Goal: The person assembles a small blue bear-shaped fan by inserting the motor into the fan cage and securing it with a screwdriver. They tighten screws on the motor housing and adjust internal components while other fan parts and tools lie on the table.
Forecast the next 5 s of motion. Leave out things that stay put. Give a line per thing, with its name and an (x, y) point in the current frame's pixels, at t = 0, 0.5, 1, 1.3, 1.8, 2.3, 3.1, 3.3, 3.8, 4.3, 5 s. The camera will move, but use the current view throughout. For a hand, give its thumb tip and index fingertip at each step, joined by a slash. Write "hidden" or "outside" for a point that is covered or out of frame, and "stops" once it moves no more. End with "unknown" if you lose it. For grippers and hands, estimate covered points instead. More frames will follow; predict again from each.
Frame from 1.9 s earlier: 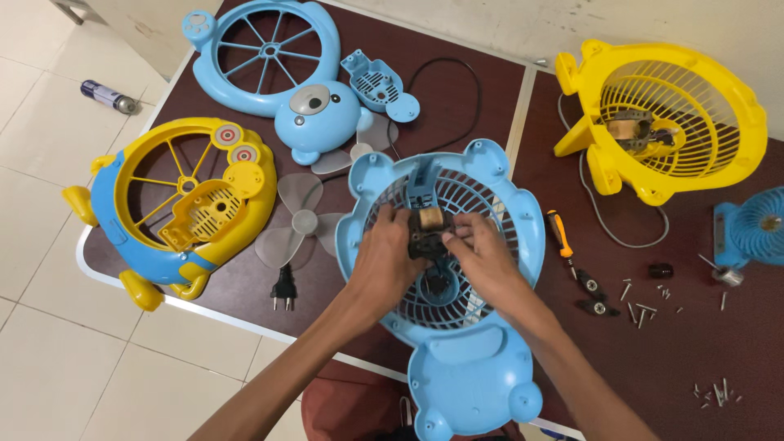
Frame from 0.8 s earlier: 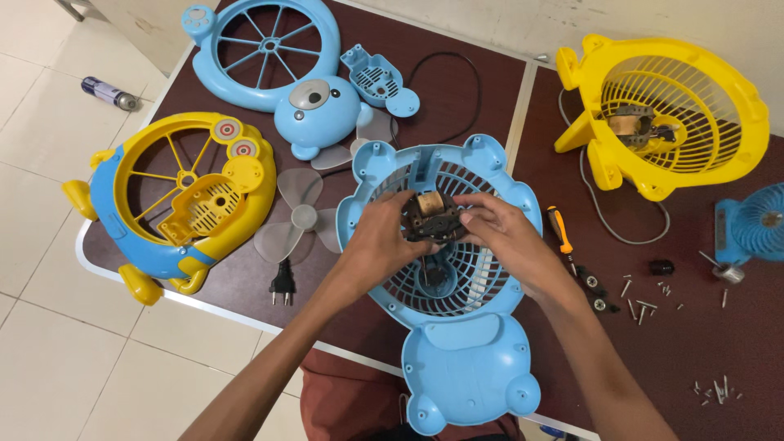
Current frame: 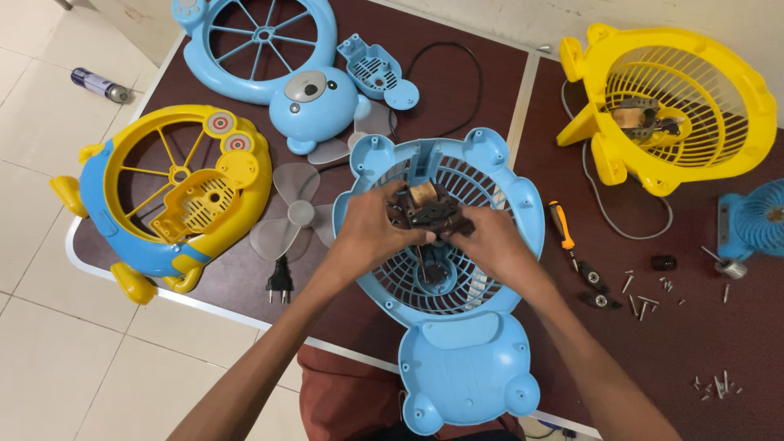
fan motor with copper coil: (424, 206) (429, 211) (427, 211) (427, 213) (431, 216) (435, 215) (432, 218) (425, 215) (414, 213) (411, 210) (447, 214)
black plastic motor bracket: (435, 214) (439, 224) (439, 223) (450, 229) (485, 217) (579, 231) (574, 281) stops
silver motor rotor with shaft: hidden (491, 200) hidden hidden hidden hidden hidden (489, 224) (475, 217) (462, 210) hidden
left hand: (431, 239)/(412, 196) (434, 249)/(415, 189) (435, 247)/(416, 200) (438, 251)/(421, 209) (436, 253)/(418, 201) (441, 249)/(419, 198) (438, 249)/(414, 196) (434, 246)/(411, 201) (429, 239)/(400, 208) (432, 238)/(406, 203) (456, 248)/(424, 190)
right hand: (448, 237)/(448, 225) (509, 192)/(510, 187) (485, 200)/(478, 211) (443, 243)/(434, 211) (470, 234)/(467, 203) (562, 237)/(572, 214) (571, 257)/(576, 238) (468, 232)/(468, 214) (445, 226)/(439, 214) (448, 225)/(449, 208) (484, 228)/(482, 219)

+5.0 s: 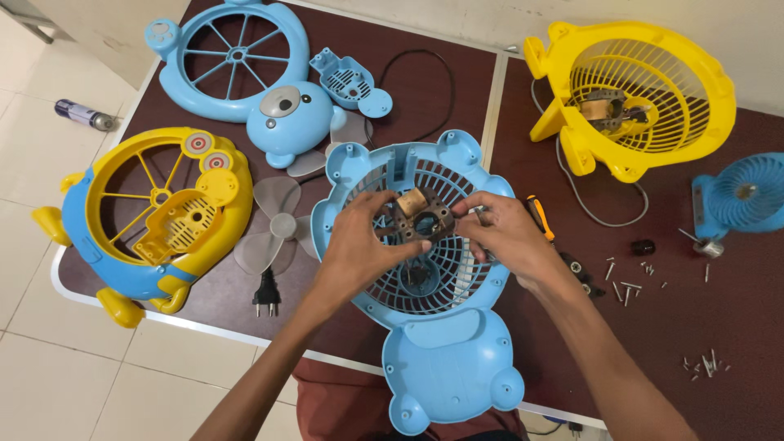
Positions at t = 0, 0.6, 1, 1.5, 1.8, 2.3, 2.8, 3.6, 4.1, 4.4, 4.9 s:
left hand: (426, 247)/(391, 193) (425, 255)/(406, 201) (421, 256)/(405, 206) (418, 255)/(407, 199) (417, 257)/(403, 198) (419, 258)/(397, 193) (417, 248)/(403, 198) (419, 247)/(410, 200) (423, 249)/(395, 194) (432, 257)/(414, 198) (416, 230)/(388, 222)
right hand: (453, 227)/(451, 218) (448, 228)/(445, 211) (446, 232)/(448, 214) (442, 228)/(440, 210) (440, 227)/(441, 212) (441, 233)/(440, 216) (435, 237)/(435, 208) (436, 231)/(440, 206) (427, 232)/(433, 219) (438, 226)/(442, 226) (434, 230)/(437, 232)

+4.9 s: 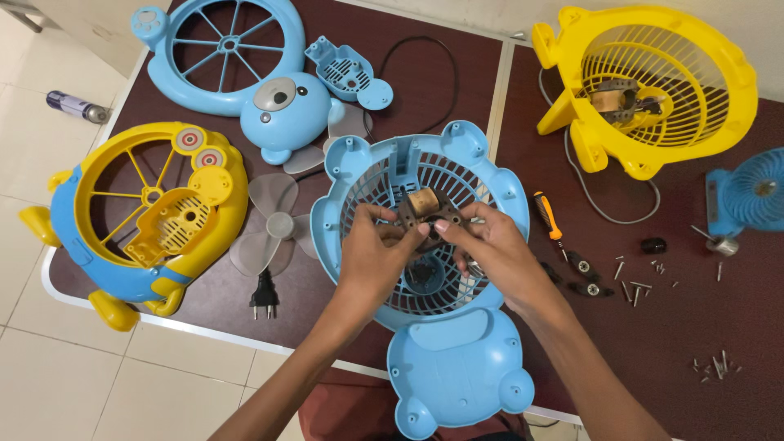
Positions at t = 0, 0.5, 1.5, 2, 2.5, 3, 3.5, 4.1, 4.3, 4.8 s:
black plastic motor bracket: (550, 273) (550, 273) (550, 273) (550, 273) (550, 273) (554, 262) (577, 258) (470, 228) (460, 231) (460, 234)
silver motor rotor with shaft: hidden (481, 238) (427, 235) (433, 239) (436, 233) (432, 232) (436, 236) stops
right hand: (443, 226)/(446, 228) (485, 208)/(460, 204) (434, 235)/(426, 219) (435, 241)/(434, 225) (454, 232)/(455, 209) (547, 266)/(550, 246) (558, 262)/(558, 245) (454, 248)/(453, 213) (446, 250)/(444, 218) (446, 258)/(447, 223)

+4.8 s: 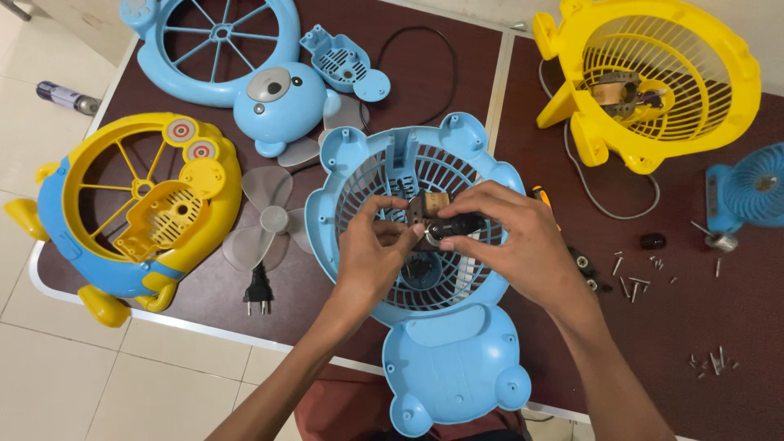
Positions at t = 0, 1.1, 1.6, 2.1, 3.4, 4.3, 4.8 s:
black plastic motor bracket: (457, 225) (449, 236) (440, 245) (441, 246) (446, 237) stops
right hand: (444, 250)/(445, 215) (440, 259)/(441, 219) (440, 264)/(439, 230) (437, 267)/(439, 230) (442, 268)/(446, 229) (440, 272)/(441, 229) (439, 273)/(439, 230)

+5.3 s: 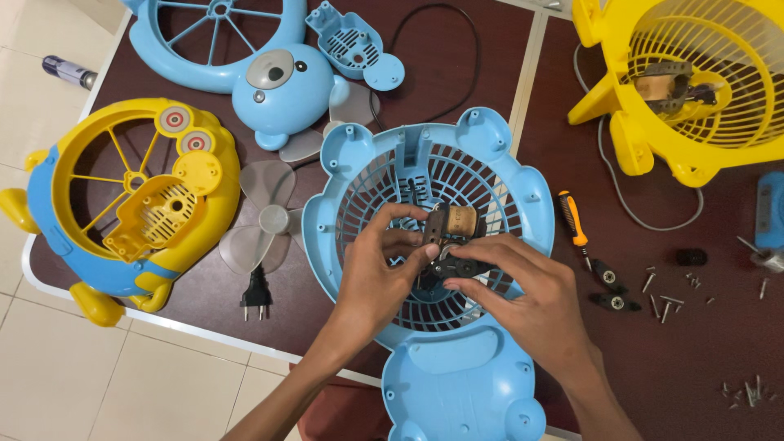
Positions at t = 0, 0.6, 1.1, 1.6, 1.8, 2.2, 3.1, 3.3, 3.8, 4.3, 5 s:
black plastic motor bracket: (459, 266) (459, 267) (459, 266) (451, 271) (452, 271) (457, 265) (454, 249) (456, 250) (452, 246) (450, 250) (448, 243)
left hand: (435, 248)/(424, 218) (435, 248)/(423, 218) (434, 248)/(423, 218) (433, 249)/(423, 219) (433, 250)/(423, 220) (433, 250)/(424, 219) (424, 239)/(421, 217) (426, 238)/(424, 217) (428, 241)/(414, 213) (439, 252)/(418, 211) (432, 245)/(405, 210)
right hand: (450, 288)/(456, 252) (451, 289)/(457, 253) (451, 287)/(457, 251) (447, 292)/(454, 259) (447, 291)/(453, 258) (445, 288)/(454, 251) (449, 268)/(457, 231) (449, 270)/(456, 232) (473, 253)/(485, 214) (476, 251)/(484, 227) (477, 248)/(489, 226)

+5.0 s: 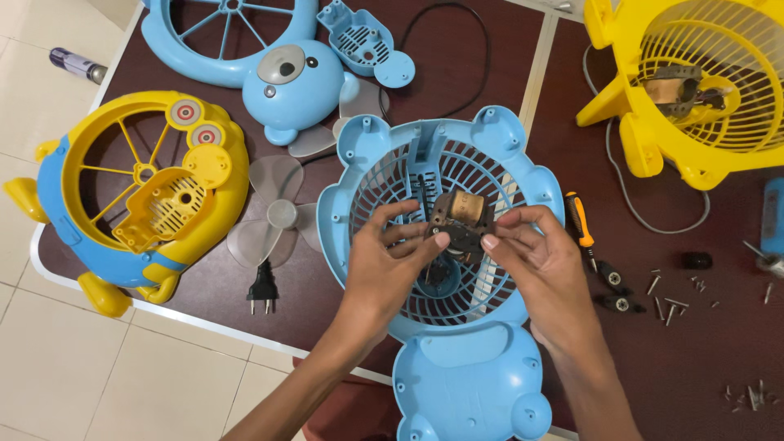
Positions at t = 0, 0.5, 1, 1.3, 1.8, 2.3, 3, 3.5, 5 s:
black plastic motor bracket: (458, 238) (450, 232) (449, 232) (451, 228) (454, 225) (454, 226) (457, 224) (458, 220) (465, 226)
orange and black screwdriver: (581, 222) (581, 222) (581, 222) (581, 222) (581, 222) (581, 222) (581, 222) (581, 222) (554, 246)
left hand: (443, 240)/(415, 206) (450, 237)/(433, 225) (450, 238)/(434, 219) (454, 239)/(440, 222) (457, 232)/(433, 218) (461, 228)/(445, 226) (462, 235)/(431, 210) (469, 242)/(438, 214) (470, 245)/(447, 205)
right hand: (487, 243)/(498, 222) (481, 243)/(494, 221) (474, 246)/(481, 228) (476, 246)/(491, 229) (486, 242)/(482, 234) (486, 239)/(481, 238) (485, 244)/(490, 231) (580, 213)/(581, 208) (562, 250)/(568, 231)

